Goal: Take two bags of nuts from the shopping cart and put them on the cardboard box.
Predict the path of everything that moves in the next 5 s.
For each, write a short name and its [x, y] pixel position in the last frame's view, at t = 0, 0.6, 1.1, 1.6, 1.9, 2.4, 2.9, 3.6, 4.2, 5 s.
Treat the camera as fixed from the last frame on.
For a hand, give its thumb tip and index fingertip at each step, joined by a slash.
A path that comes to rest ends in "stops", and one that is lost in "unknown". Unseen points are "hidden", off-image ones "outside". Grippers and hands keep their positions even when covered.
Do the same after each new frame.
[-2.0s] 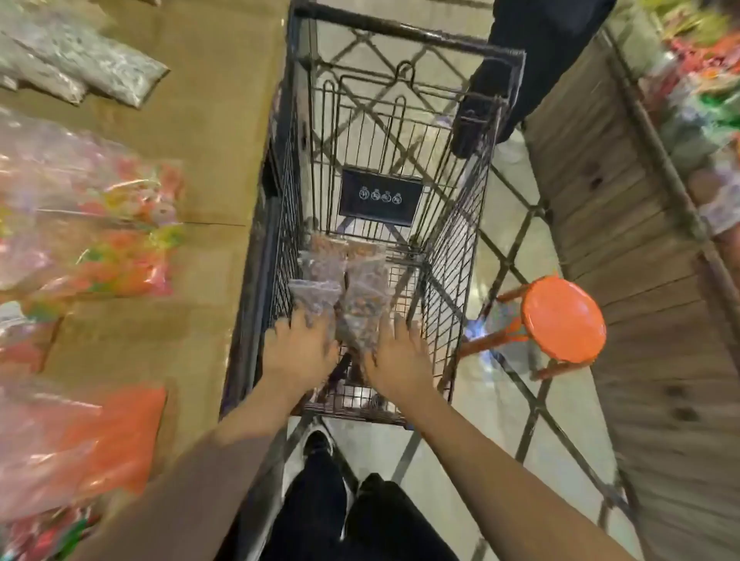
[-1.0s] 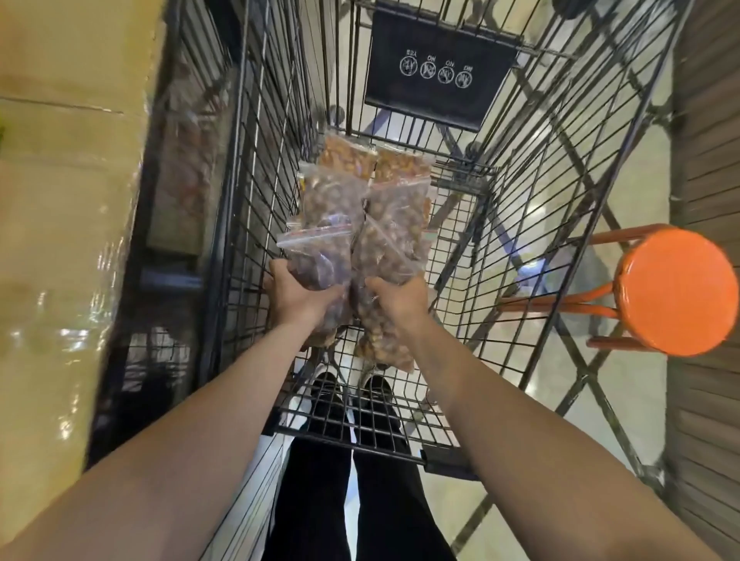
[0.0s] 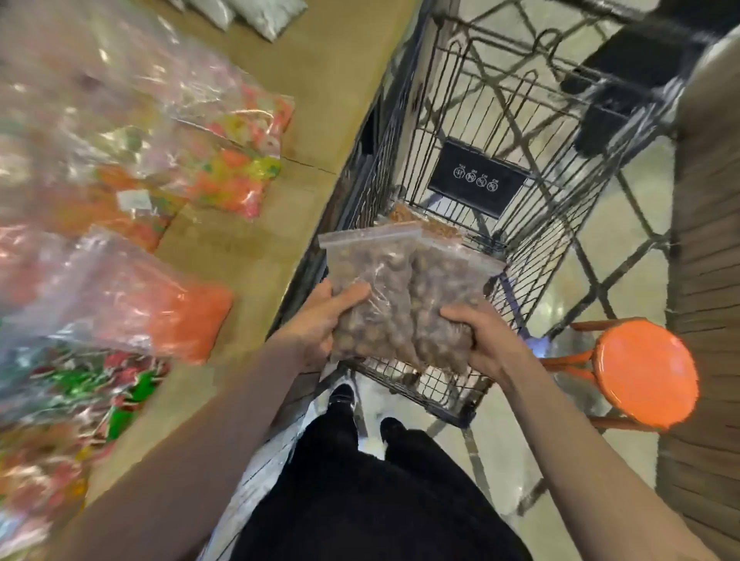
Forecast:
bag of dark round nuts: [372, 295] [167, 529] outside outside outside outside outside outside outside outside
bag of dark round nuts: [449, 303] [247, 452] outside outside outside outside outside outside outside outside
left hand: [376, 293]/[368, 281] outside/[167, 516] outside outside outside outside outside outside outside outside
right hand: [434, 321]/[434, 298] [220, 502]/[227, 428] outside outside outside outside outside outside outside outside

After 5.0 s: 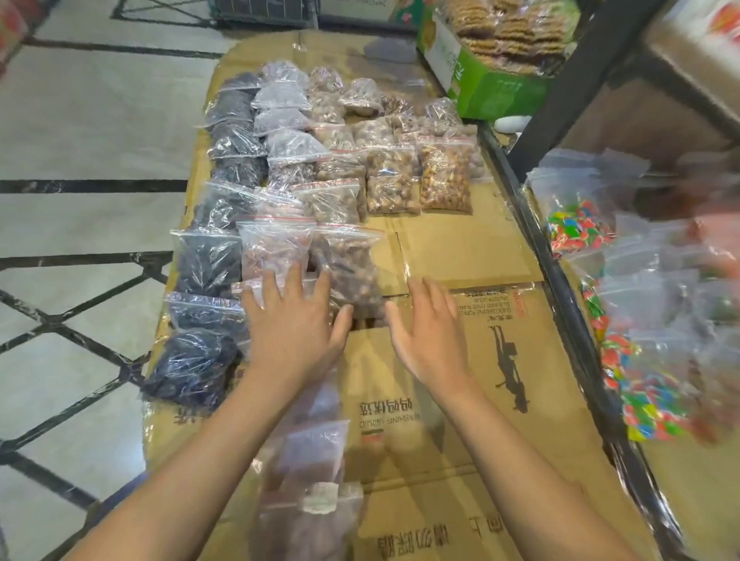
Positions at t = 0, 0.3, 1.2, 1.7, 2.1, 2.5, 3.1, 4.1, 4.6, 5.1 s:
left hand: [348, 306]/[322, 274] [520, 411]/[484, 360] outside outside outside outside outside outside outside outside
right hand: [390, 302]/[411, 278] [541, 428]/[558, 386] outside outside outside outside outside outside outside outside

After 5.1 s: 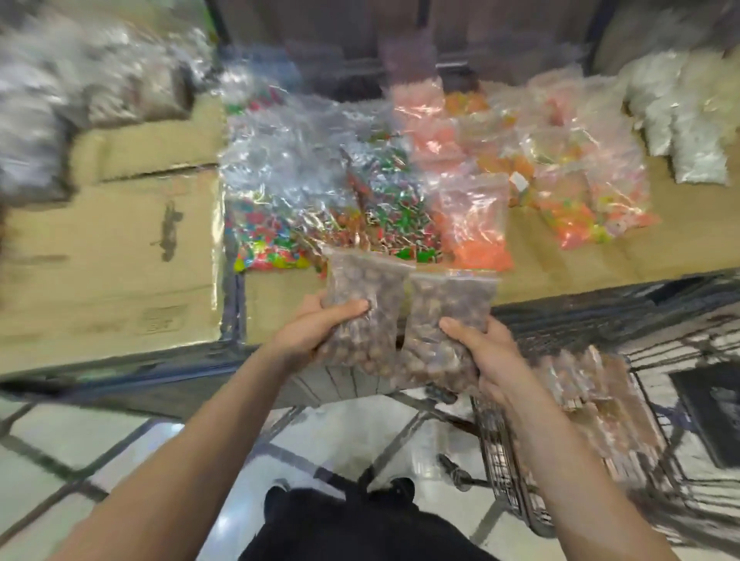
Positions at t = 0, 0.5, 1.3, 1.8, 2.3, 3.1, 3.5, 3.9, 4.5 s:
bag of dark round nuts: [363, 310] [97, 355] [44, 240] [47, 200] [23, 189] [28, 185] [28, 185] [28, 185] hidden
bag of dark round nuts: [445, 327] [196, 339] [112, 232] [93, 201] [77, 226] [35, 244] [36, 239] [36, 239] hidden
left hand: [371, 308]/[362, 307] [58, 352]/[71, 345] [9, 214]/[19, 222] [30, 173]/[23, 186] outside outside outside [71, 312]/[103, 290] [309, 443]/[345, 393]
right hand: [438, 327]/[443, 321] [149, 334]/[199, 319] [86, 220]/[102, 214] [52, 182]/[86, 183] [39, 211]/[64, 208] outside/[44, 218] outside/[40, 209] [94, 316]/[158, 300] [334, 489]/[394, 494]

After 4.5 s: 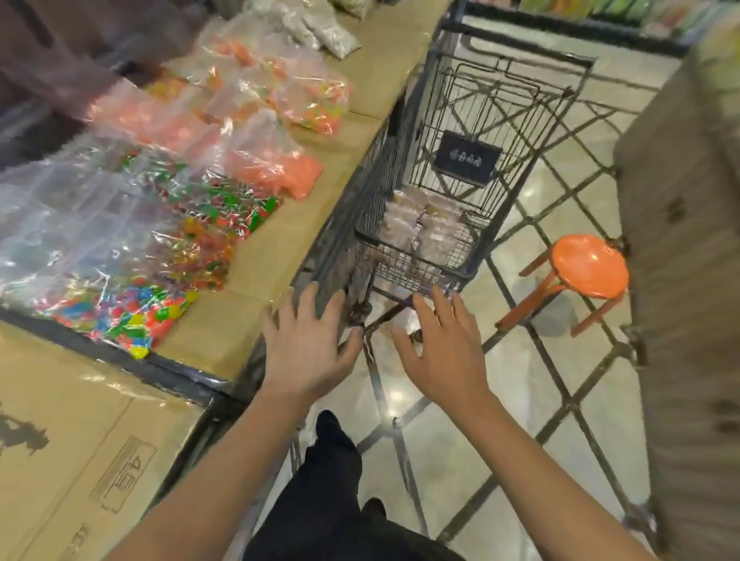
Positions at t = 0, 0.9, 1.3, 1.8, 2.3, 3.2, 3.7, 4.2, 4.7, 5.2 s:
bag of light brown nuts: [397, 231] [397, 231] [397, 231] [397, 231] [395, 241] [403, 184] [336, 206] [229, 352] outside outside
bag of light brown nuts with white label: [435, 245] [435, 245] [435, 245] [435, 245] [427, 243] [449, 187] [390, 166] [286, 265] [107, 449] outside
left hand: [357, 329]/[336, 297] [412, 211]/[406, 197] [420, 208]/[410, 201] [404, 234]/[377, 223] [401, 245]/[387, 245] [414, 170]/[408, 186] [348, 185]/[332, 197] [230, 331]/[216, 333] outside outside
right hand: [395, 323]/[416, 299] [441, 221]/[455, 220] [448, 220]/[457, 220] [433, 245]/[450, 245] [425, 247]/[433, 240] [449, 172]/[448, 191] [386, 152]/[376, 150] [280, 268]/[262, 256] [74, 484]/[76, 424] outside

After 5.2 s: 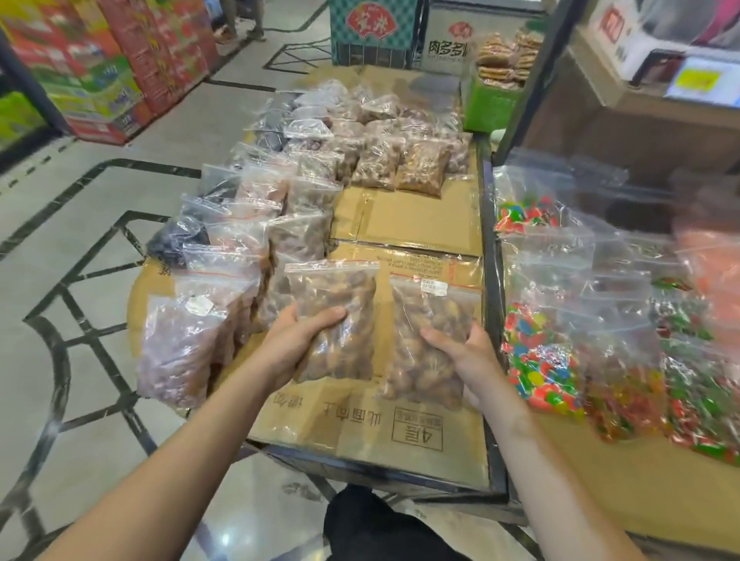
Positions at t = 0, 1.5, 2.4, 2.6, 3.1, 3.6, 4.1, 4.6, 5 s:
bag of light brown nuts: [334, 320] [362, 178] [362, 172] stops
bag of light brown nuts with white label: [429, 342] [404, 215] [357, 214] stops
left hand: [344, 313]/[341, 303] [371, 165]/[353, 153] [309, 224]/[309, 204] [310, 237]/[318, 215] [369, 359]/[385, 317] outside outside outside outside
right hand: [419, 332]/[435, 312] [395, 204]/[408, 202] [351, 220]/[376, 215] [349, 257]/[372, 247] [384, 359]/[421, 347] outside outside outside outside

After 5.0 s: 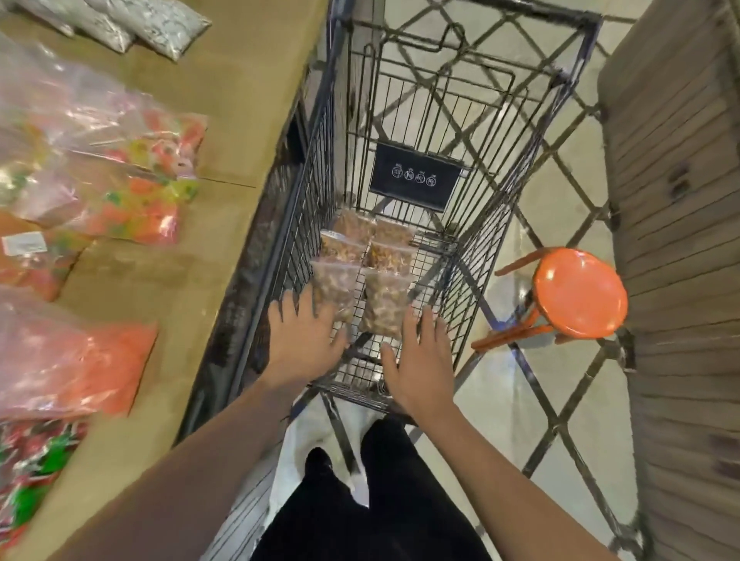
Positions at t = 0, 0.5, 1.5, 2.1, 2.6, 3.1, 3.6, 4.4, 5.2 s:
bag of light brown nuts: [335, 287] [335, 287] [336, 289] [272, 396] outside outside outside outside hidden
bag of light brown nuts: [385, 302] [385, 302] [402, 299] [363, 343] outside outside outside outside outside
left hand: [342, 330]/[324, 311] [337, 290]/[317, 284] [343, 279]/[338, 296] [268, 388]/[274, 381] outside outside unknown
right hand: [385, 342]/[411, 307] [379, 306]/[403, 300] [394, 295]/[406, 297] [353, 355]/[356, 326] outside outside outside outside outside

